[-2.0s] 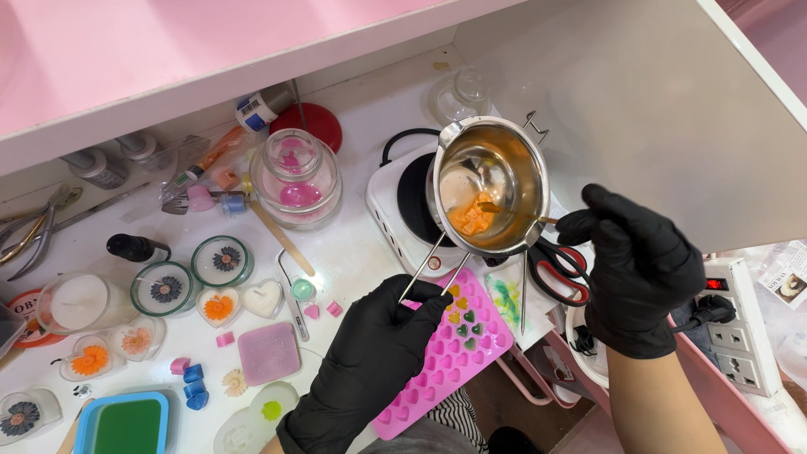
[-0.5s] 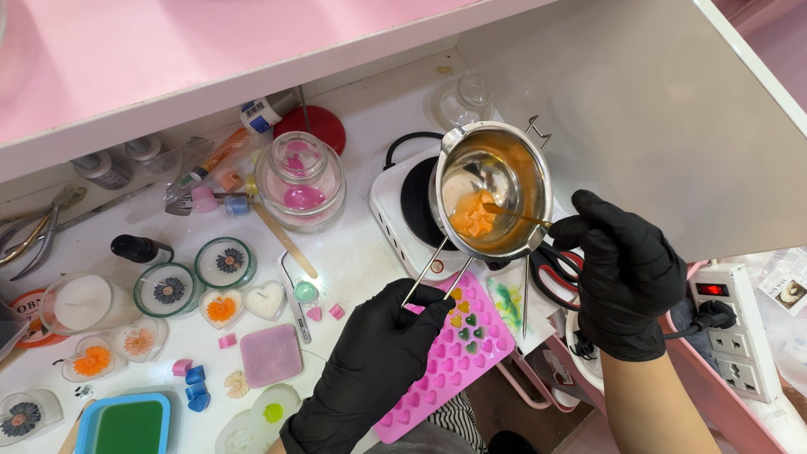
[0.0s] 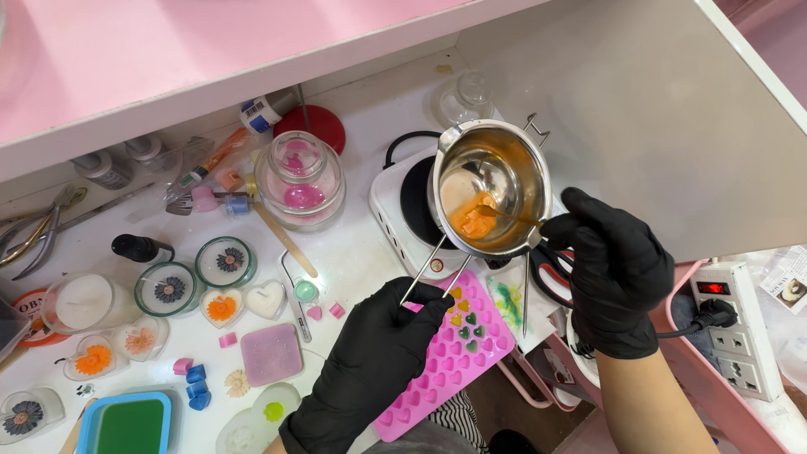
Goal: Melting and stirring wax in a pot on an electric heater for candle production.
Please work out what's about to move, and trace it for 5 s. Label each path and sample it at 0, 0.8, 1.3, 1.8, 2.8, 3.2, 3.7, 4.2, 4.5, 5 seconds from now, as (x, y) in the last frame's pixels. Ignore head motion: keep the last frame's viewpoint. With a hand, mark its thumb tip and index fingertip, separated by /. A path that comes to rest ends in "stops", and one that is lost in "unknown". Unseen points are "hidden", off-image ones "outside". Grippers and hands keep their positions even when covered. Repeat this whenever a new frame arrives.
small gold stirring spoon: (527, 221) (515, 182) (515, 208) (530, 197) (510, 212) (512, 215) (527, 196) (523, 216) (526, 220) (541, 229)
right hand: (578, 223)/(577, 198) (570, 173)/(556, 145) (569, 174)/(548, 153) (586, 165)/(560, 145) (576, 181)/(551, 160) (574, 187)/(553, 165) (593, 184)/(575, 159) (578, 196)/(559, 173) (580, 215)/(564, 185) (602, 219)/(595, 196)

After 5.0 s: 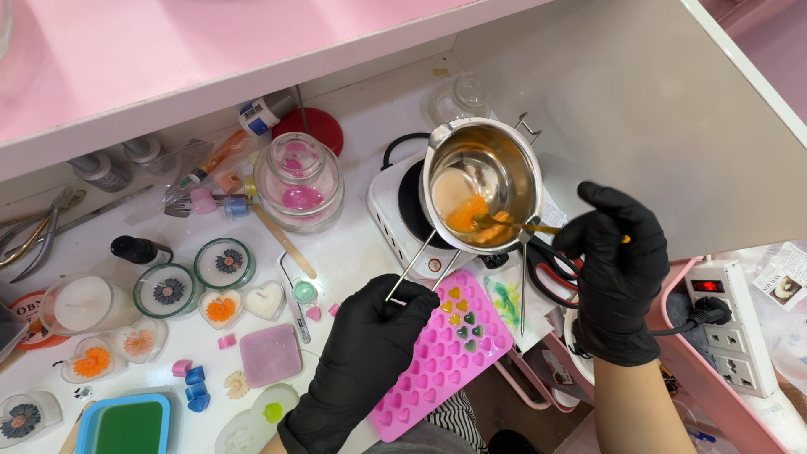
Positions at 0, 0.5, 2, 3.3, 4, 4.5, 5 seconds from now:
steel melting pot with wire handle: (483, 185) (468, 187) stops
small gold stirring spoon: (536, 228) (505, 216) (492, 195) (495, 203) (496, 194) (477, 211) (485, 186)
left hand: (427, 302)/(430, 300) (412, 295)/(431, 303) (387, 289)/(405, 270) (387, 291)/(407, 273) (391, 293)/(410, 275) (391, 293)/(413, 278) (395, 294)/(417, 281)
right hand: (595, 218)/(588, 195) (569, 185)/(559, 161) (540, 181)/(525, 162) (544, 176)/(523, 165) (540, 185)/(520, 165) (536, 203)/(503, 169) (540, 182)/(523, 145)

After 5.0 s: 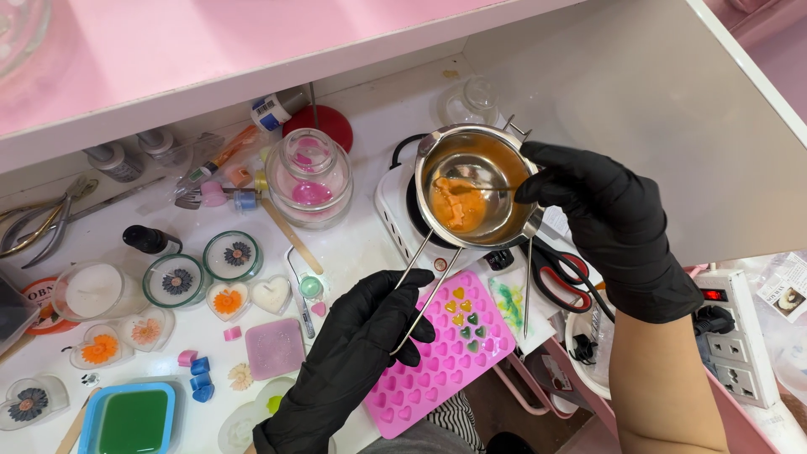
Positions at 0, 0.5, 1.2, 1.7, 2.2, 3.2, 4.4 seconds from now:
small gold stirring spoon: (496, 189) (488, 190) (503, 198) (500, 204) (496, 203) (487, 206) (485, 211)
right hand: (551, 187)/(535, 150) (538, 196)/(519, 166) (556, 190)/(539, 157) (548, 200)/(529, 168) (541, 204)/(526, 174) (539, 215)/(521, 183) (528, 228)/(513, 192)

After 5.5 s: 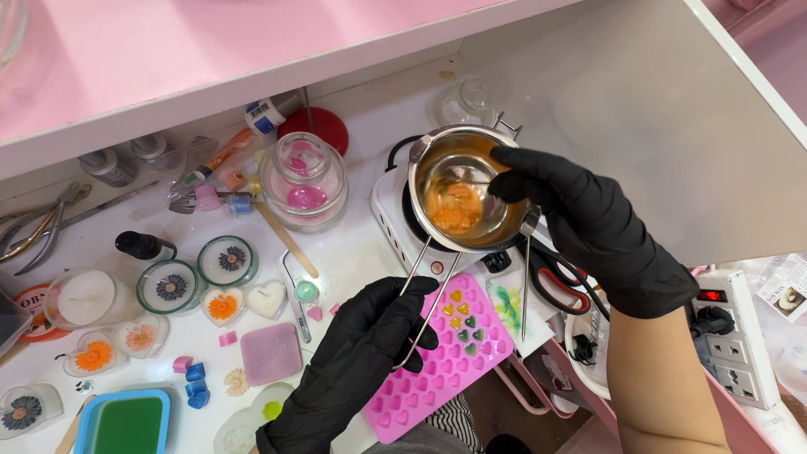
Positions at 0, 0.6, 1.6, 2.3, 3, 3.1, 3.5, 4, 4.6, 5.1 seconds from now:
small gold stirring spoon: (482, 184) (479, 193) (480, 183) (506, 169) (505, 171) (501, 167) (506, 184) (494, 186) (515, 183) (504, 208)
right hand: (535, 200)/(510, 163) (540, 204)/(507, 168) (540, 207)/(508, 168) (549, 170)/(544, 122) (562, 155)/(554, 103) (561, 152)/(553, 100) (556, 167)/(542, 119) (552, 171)/(539, 120) (569, 162)/(555, 115) (566, 178)/(549, 125)

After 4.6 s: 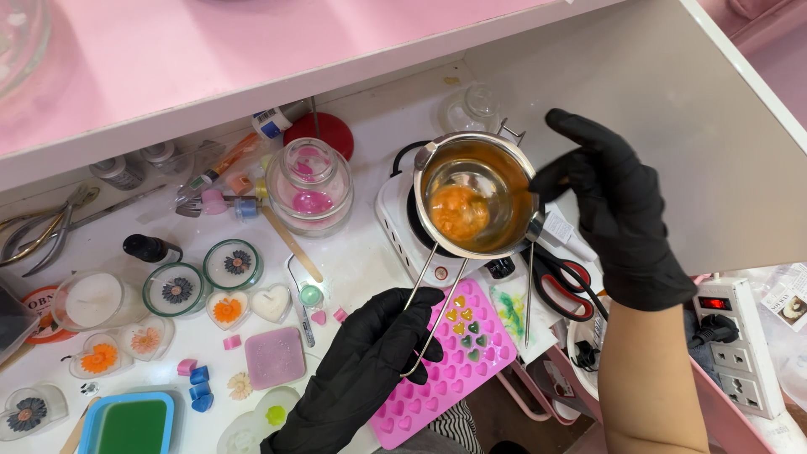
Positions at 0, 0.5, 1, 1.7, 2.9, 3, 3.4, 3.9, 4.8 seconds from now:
small gold stirring spoon: (517, 192) (507, 217) (515, 174) (511, 193) (504, 179) (511, 200) (529, 190) (530, 172) (486, 202)
right hand: (571, 172)/(556, 126) (568, 188)/(551, 136) (580, 148)/(560, 111) (573, 149)/(551, 109) (566, 141)/(548, 103) (563, 145)/(539, 113) (579, 137)/(555, 100) (569, 166)/(579, 88) (531, 168)/(511, 121)

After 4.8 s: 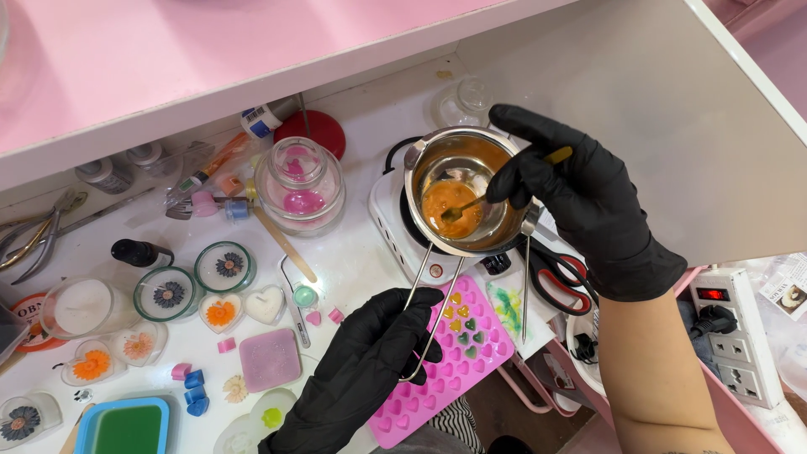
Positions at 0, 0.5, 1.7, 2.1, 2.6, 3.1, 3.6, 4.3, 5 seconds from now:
steel melting pot with wire handle: (468, 192) (468, 192) (469, 192) (468, 192) (466, 191) (464, 191) (467, 192) (482, 197) (486, 194)
small gold stirring spoon: (483, 199) (468, 207) (499, 207) (509, 212) (515, 198) (498, 167) (502, 181) (516, 206) (516, 206)
left hand: (418, 311)/(438, 299) (417, 312)/(439, 298) (417, 312)/(436, 298) (415, 311)/(436, 297) (418, 309)/(437, 298) (415, 311)/(435, 299) (413, 314)/(434, 299) (402, 320)/(421, 298) (386, 324)/(403, 302)
right hand: (528, 165)/(507, 117) (508, 185)/(484, 149) (543, 184)/(520, 148) (563, 183)/(538, 153) (539, 183)/(537, 133) (545, 128)/(542, 97) (543, 121)/(529, 106) (507, 279)/(522, 270) (498, 271)/(516, 262)

